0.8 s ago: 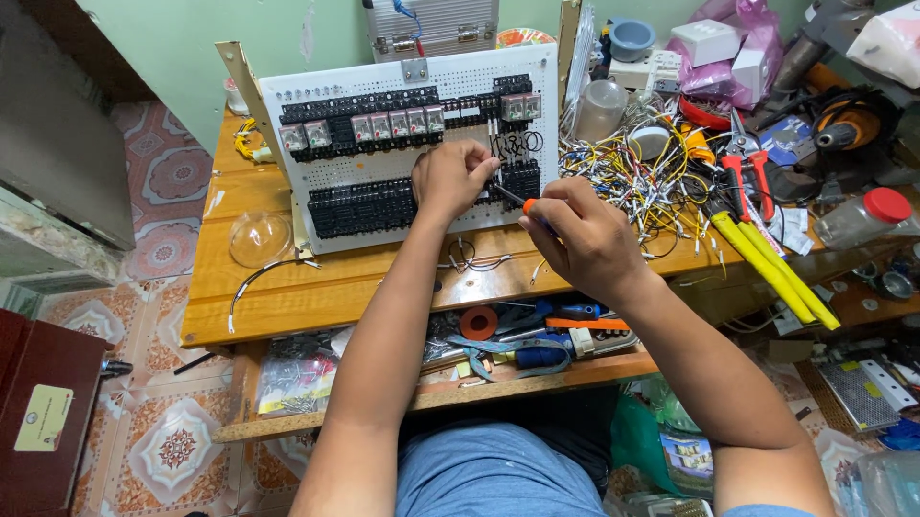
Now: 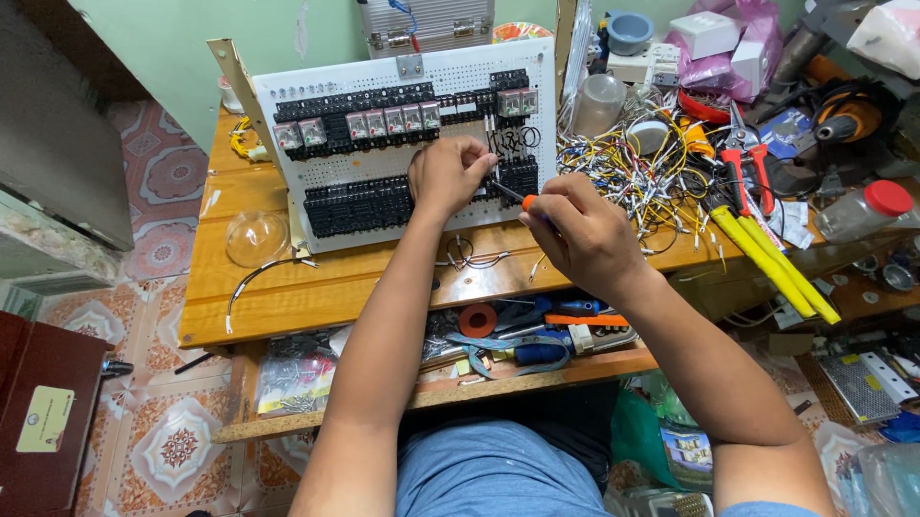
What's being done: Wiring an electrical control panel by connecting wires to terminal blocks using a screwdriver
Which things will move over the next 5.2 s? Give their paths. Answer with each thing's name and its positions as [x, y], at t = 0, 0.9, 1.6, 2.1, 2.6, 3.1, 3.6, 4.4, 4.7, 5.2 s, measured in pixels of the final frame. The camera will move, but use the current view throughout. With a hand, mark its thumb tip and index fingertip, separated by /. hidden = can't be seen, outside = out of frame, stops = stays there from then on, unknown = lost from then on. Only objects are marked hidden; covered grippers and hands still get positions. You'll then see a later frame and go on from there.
right hand: [530, 212]/[532, 210] [533, 212]/[538, 213] [538, 224]/[526, 210] [530, 217]/[532, 187] [530, 216]/[534, 181] [521, 220]/[534, 185] [525, 223]/[526, 193] [524, 222]/[530, 191] [526, 222]/[542, 180] [529, 221]/[537, 181]

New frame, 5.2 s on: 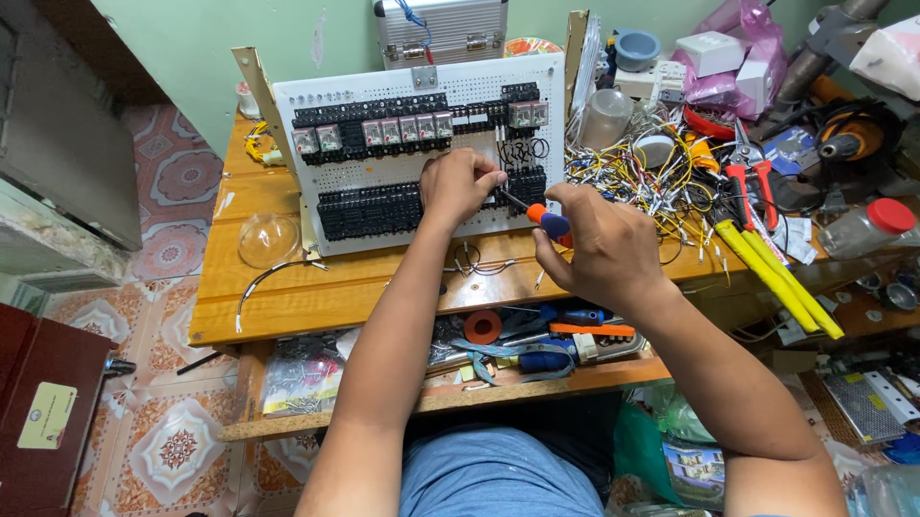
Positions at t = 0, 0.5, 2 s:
orange and blue screwdriver: [538, 214] [544, 219] [568, 264]
right hand: [540, 228]/[549, 190] [545, 214]/[561, 206] [572, 215]/[571, 220]

